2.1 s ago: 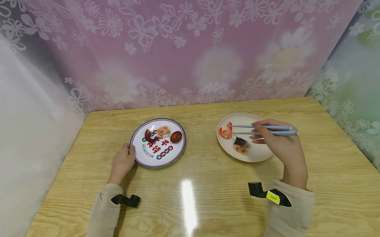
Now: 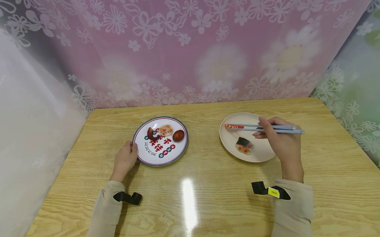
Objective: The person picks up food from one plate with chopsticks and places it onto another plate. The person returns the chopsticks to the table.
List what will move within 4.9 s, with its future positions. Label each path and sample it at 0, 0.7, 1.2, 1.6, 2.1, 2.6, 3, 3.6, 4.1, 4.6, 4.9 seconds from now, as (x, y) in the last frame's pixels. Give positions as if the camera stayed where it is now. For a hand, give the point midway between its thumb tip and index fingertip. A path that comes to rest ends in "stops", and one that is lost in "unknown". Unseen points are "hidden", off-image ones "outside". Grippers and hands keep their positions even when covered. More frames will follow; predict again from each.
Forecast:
pair of light blue chopsticks: (266, 128) (271, 128) (274, 130) (275, 131) (281, 130) (279, 131) (278, 131) (274, 132) (272, 132) (269, 132) (266, 132)
orange shrimp: (233, 126) (234, 118) (231, 127) (234, 130) (234, 122) (231, 121) (230, 121) (227, 122) (227, 122) (224, 123) (221, 125)
right hand: (262, 123) (273, 119) (274, 121) (278, 119) (289, 120) (290, 122) (289, 122) (286, 124) (284, 125) (281, 126) (277, 125)

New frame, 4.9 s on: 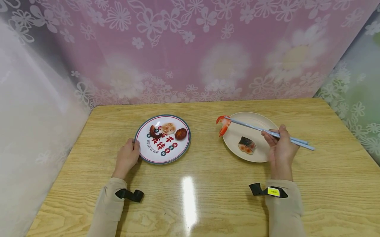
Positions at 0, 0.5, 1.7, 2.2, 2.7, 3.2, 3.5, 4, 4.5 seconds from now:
pair of light blue chopsticks: (269, 132) hidden (239, 132) (227, 133) (215, 135) (211, 137) (208, 137) (195, 138) (185, 139)
orange shrimp: (224, 124) hidden (198, 131) (187, 134) (177, 136) (173, 138) (170, 139) (160, 142) (151, 145)

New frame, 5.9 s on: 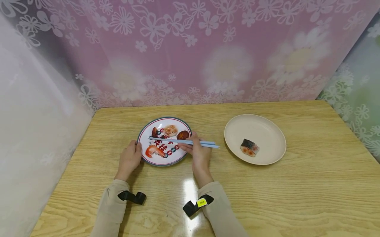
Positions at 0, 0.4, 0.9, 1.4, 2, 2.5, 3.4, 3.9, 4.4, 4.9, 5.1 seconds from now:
pair of light blue chopsticks: (183, 142) (195, 140) (210, 138) (231, 137) (270, 139) (285, 146) (281, 161) (279, 162) (291, 163) stops
fish piece with dark skin: (249, 148) (249, 148) (249, 148) (249, 148) (249, 148) (249, 148) (250, 147) (250, 145) (250, 144) (248, 141) (247, 140)
right hand: (195, 134) (204, 132) (215, 131) (235, 130) (269, 130) (282, 137) (275, 154) (274, 153) (289, 149) (301, 152) (300, 152)

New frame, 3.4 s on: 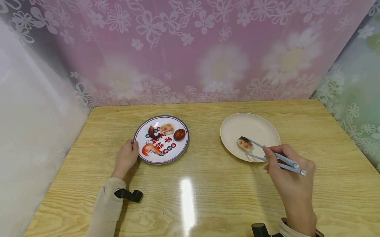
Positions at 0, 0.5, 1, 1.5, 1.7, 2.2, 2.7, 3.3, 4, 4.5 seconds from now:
pair of light blue chopsticks: (275, 158) (273, 159) (285, 160) (288, 161) (287, 161) (283, 161) (278, 160) stops
fish piece with dark skin: (245, 144) (245, 143) (246, 142) (244, 139) (243, 139) (241, 138) (238, 137) (237, 137) (240, 134) (239, 134)
right hand: (269, 151) (268, 151) (283, 146) (295, 149) (293, 150) (290, 149) (285, 150) stops

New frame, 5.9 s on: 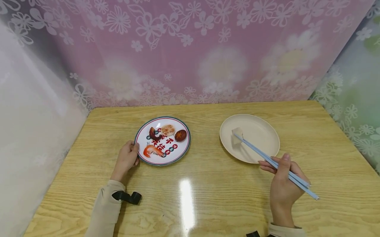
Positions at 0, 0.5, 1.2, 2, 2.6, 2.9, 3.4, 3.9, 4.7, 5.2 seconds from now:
pair of light blue chopsticks: (275, 164) (273, 164) (267, 164) (263, 165) (261, 167) (257, 167) (244, 170) (229, 170) (215, 168) (203, 171)
fish piece with dark skin: (237, 136) (235, 136) (231, 136) (227, 137) (223, 138) (221, 139) (207, 142) (191, 145) (181, 144) (179, 145)
right hand: (282, 155) (279, 155) (274, 155) (269, 156) (266, 157) (262, 158) (247, 160) (231, 159) (217, 159) (202, 168)

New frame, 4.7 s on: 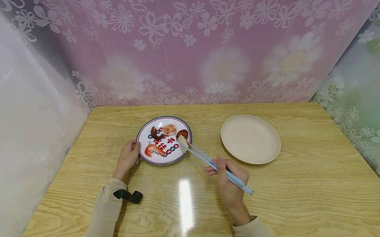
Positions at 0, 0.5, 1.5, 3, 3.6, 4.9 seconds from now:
pair of light blue chopsticks: (217, 168) (205, 171) (191, 173) (192, 173) (194, 172) (215, 167)
fish piece with dark skin: (183, 144) (181, 144) (172, 144) stops
right hand: (219, 159) (204, 168) (187, 172) (193, 172) (194, 171) (213, 165)

